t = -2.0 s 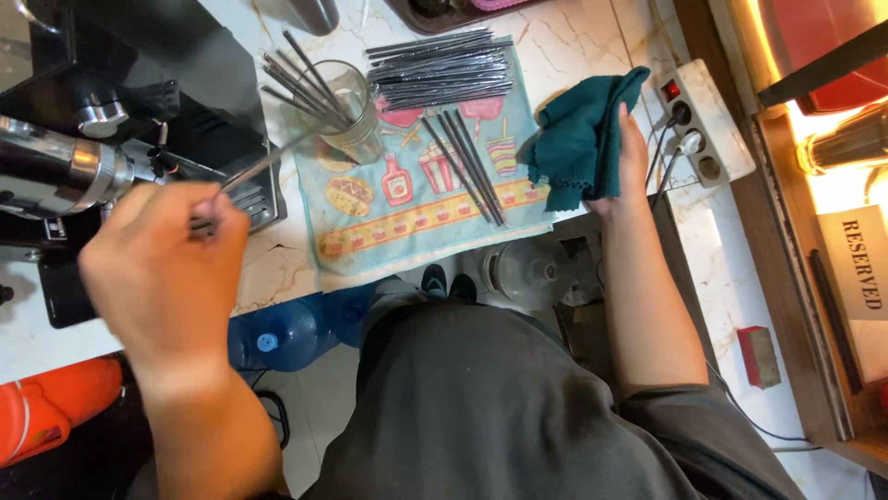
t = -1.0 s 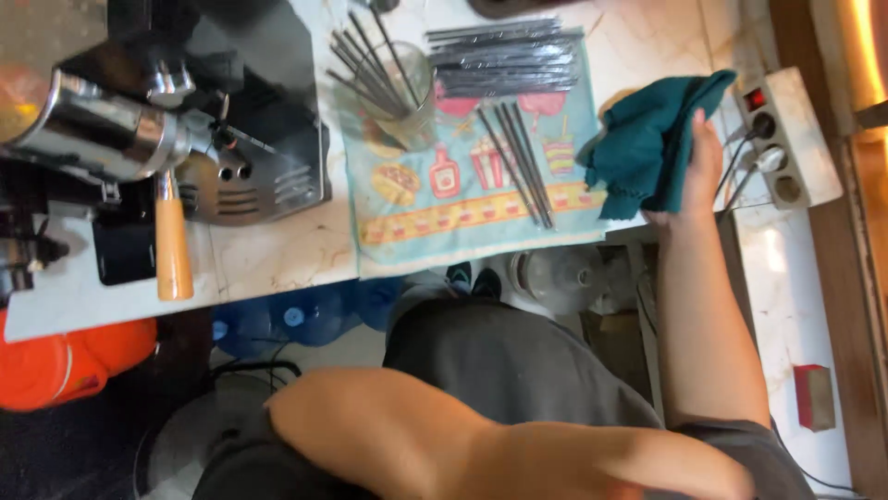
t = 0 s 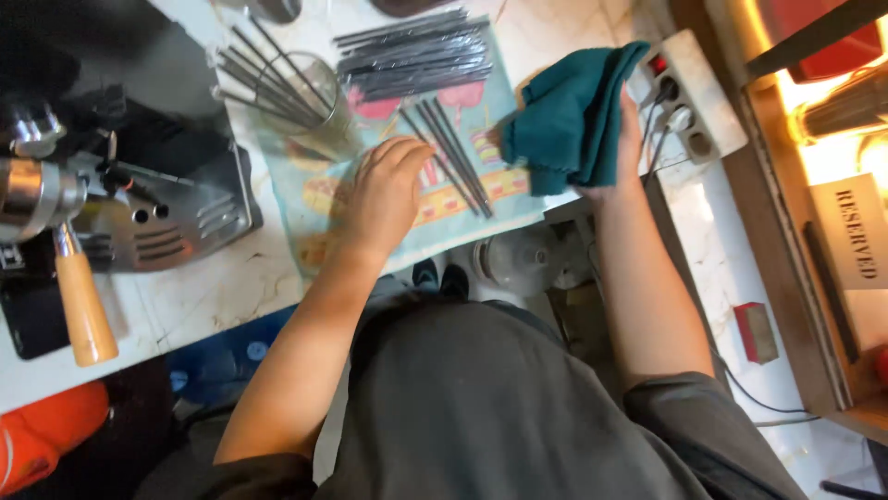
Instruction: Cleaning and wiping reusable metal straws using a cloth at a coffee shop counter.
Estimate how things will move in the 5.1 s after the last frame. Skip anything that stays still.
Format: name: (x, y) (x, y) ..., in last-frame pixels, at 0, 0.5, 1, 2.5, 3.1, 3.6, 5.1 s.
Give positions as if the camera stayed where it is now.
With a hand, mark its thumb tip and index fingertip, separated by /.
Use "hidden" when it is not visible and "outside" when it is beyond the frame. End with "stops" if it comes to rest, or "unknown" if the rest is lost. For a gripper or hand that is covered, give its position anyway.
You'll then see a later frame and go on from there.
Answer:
dark teal cloth: (572, 118) (628, 113) (461, 172) (419, 229) (413, 239) (460, 185) (615, 123)
dark metal straw: (438, 160) (442, 177) (416, 148) (464, 169) (456, 165) (439, 228) hidden
dark metal straw: (451, 158) (451, 158) (451, 158) (451, 158) (451, 158) (451, 158) (473, 145)
left hand: (415, 171)/(430, 150) (413, 182)/(422, 168) (412, 246)/(426, 219) (415, 262)/(428, 259) (411, 256)/(414, 272) (398, 293)/(396, 310) (439, 162)/(453, 143)
right hand: (627, 83)/(584, 68) (676, 99)/(625, 61) (524, 151)/(444, 128) (442, 235)/(435, 226) (430, 243)/(418, 241) (482, 179)/(456, 161) (665, 97)/(619, 75)

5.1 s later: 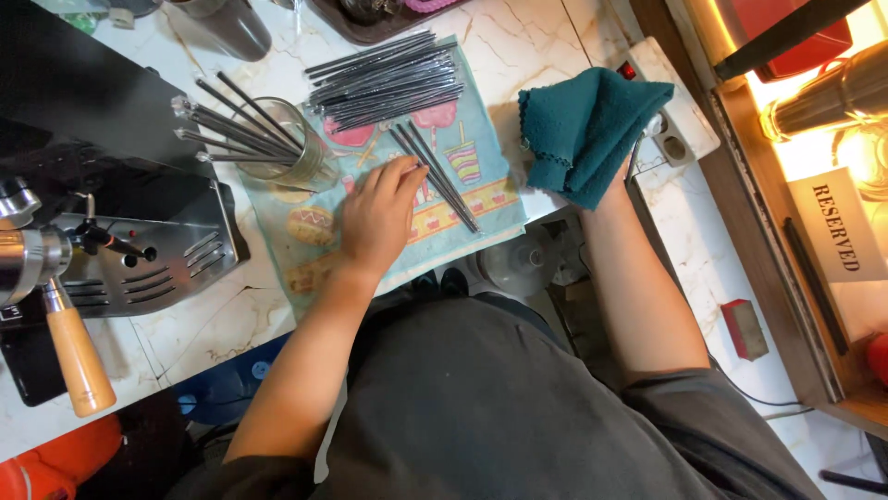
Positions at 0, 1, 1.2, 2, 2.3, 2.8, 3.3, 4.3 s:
dark teal cloth: (586, 129) (593, 133) (591, 128) (392, 271) (389, 284) (390, 277) (442, 226) (565, 141)
dark metal straw: (430, 178) (371, 286) (342, 239) (401, 221) (412, 232) (411, 242) (402, 293) (122, 313)
left hand: (410, 188)/(422, 169) (418, 331)/(425, 324) (391, 287)/(401, 283) (401, 293)/(414, 287) (402, 295)/(411, 298) (391, 300)/(393, 314) (386, 312)/(391, 323) (137, 340)/(121, 335)
right hand: (632, 100)/(585, 82) (629, 100)/(586, 85) (625, 100)/(576, 81) (417, 274)/(409, 287) (409, 295)/(403, 299) (413, 280)/(404, 283) (461, 226)/(448, 198) (617, 110)/(566, 97)

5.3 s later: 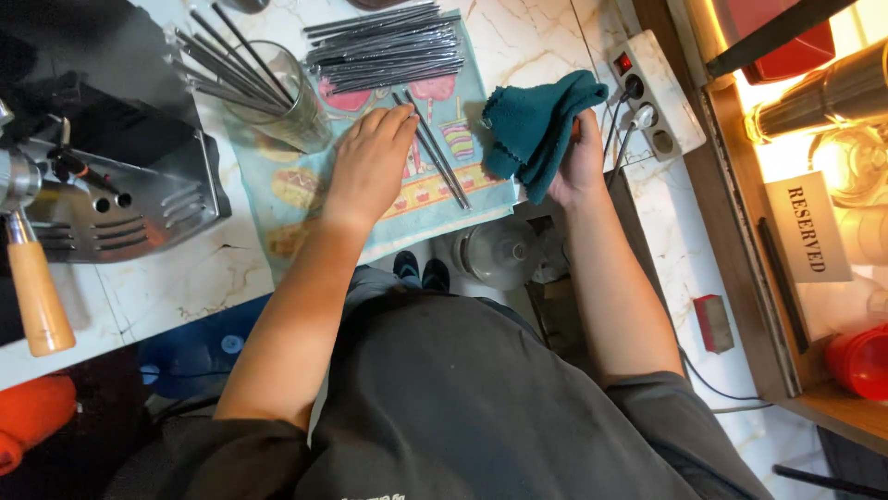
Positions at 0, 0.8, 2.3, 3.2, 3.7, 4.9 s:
dark teal cloth: (538, 125) (550, 151) (378, 215) (401, 196) (441, 163) (565, 110)
dark metal straw: (429, 151) (383, 168) (393, 165) (388, 205) (365, 224) hidden
left hand: (400, 145)/(411, 121) (371, 243)/(374, 229) (380, 234)/(380, 247) (356, 259)/(344, 271) (341, 269)/(325, 284) (361, 184)/(376, 197)
right hand: (578, 98)/(535, 92) (600, 137)/(540, 112) (397, 233)/(385, 232) (420, 205)/(416, 172) (461, 168)/(455, 138) (607, 89)/(596, 83)

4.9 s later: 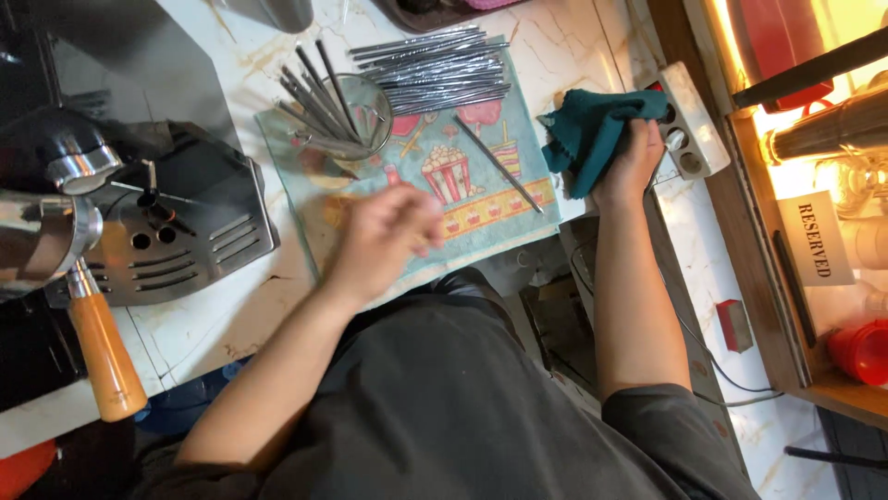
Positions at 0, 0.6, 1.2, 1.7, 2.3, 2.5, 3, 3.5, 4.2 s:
dark teal cloth: (594, 131) (591, 134) (623, 113) (445, 219) (414, 227) (421, 218) (404, 228) (427, 202) (520, 141)
dark metal straw: (498, 164) (494, 180) (431, 149) (422, 161) (455, 178) (456, 183) (462, 190) (455, 190) (455, 202)
left hand: (429, 206)/(437, 218) (473, 184)/(478, 176) (415, 234)/(422, 229) (415, 248)/(421, 253) (413, 242)/(413, 260) (413, 241)/(412, 260) (406, 242)/(412, 257) (401, 241)/(401, 258) (402, 244)/(399, 260)
right hand: (637, 114)/(627, 108) (630, 119)/(620, 116) (678, 106)/(639, 86) (493, 217)/(461, 208) (416, 243)/(406, 241) (428, 238)/(415, 229) (410, 256)/(399, 241) (440, 215)/(438, 181) (554, 147)/(537, 117)

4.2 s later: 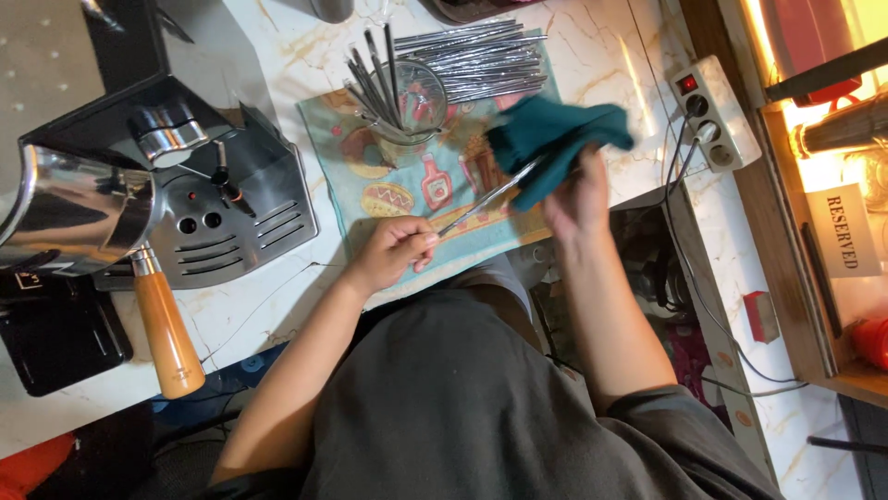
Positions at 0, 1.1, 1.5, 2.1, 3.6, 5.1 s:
dark teal cloth: (552, 139) (588, 141) (586, 146) (581, 148) (581, 146) (460, 225)
dark metal straw: hidden hidden hidden hidden (518, 176) (520, 205)
dark metal straw: hidden hidden hidden hidden (511, 171) (470, 198)
left hand: (433, 238)/(429, 254) (299, 139)/(376, 213) (488, 147)/(491, 119) (477, 114)/(475, 106) (488, 195)/(485, 186) (441, 234)/(439, 242)
right hand: (588, 145)/(569, 116) (620, 128)/(607, 122) (627, 129)/(607, 120) (618, 136)/(603, 124) (618, 132)/(603, 122) (458, 246)/(456, 235)

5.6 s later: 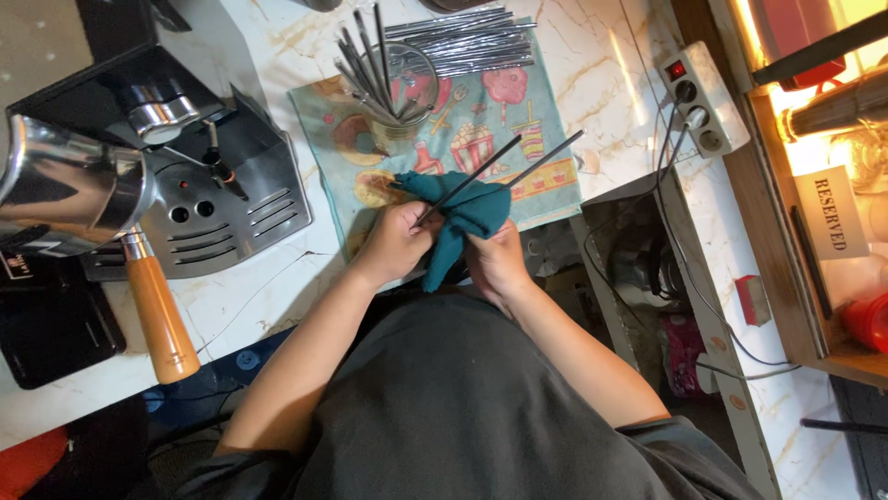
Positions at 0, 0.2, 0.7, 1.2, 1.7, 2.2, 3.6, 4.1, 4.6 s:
dark teal cloth: (458, 212) (476, 202) (526, 166) (640, 126) (456, 204) (465, 217) (556, 217) (554, 217) (552, 210)
dark metal straw: (513, 181) (515, 181) (484, 208) (502, 173) (494, 167) (506, 155) (395, 212) (431, 173) hidden
dark metal straw: (468, 179) (468, 177) (466, 183) (447, 177) (448, 193) (422, 159) (286, 235) (402, 114) (419, 122)
left hand: (440, 226)/(443, 227) (446, 228)/(444, 231) (451, 236)/(440, 239) (436, 234)/(432, 233) (433, 238)/(431, 239) (430, 226)/(420, 229) (331, 285)/(302, 291) (446, 183)/(391, 184) (429, 214)/(424, 204)
right hand: (462, 224)/(462, 215) (482, 215)/(482, 194) (548, 162)/(541, 151) (683, 132)/(657, 108) (466, 215)/(458, 210) (484, 221)/(473, 215) (556, 202)/(522, 199) (559, 201)/(524, 195) (564, 184)/(521, 191)

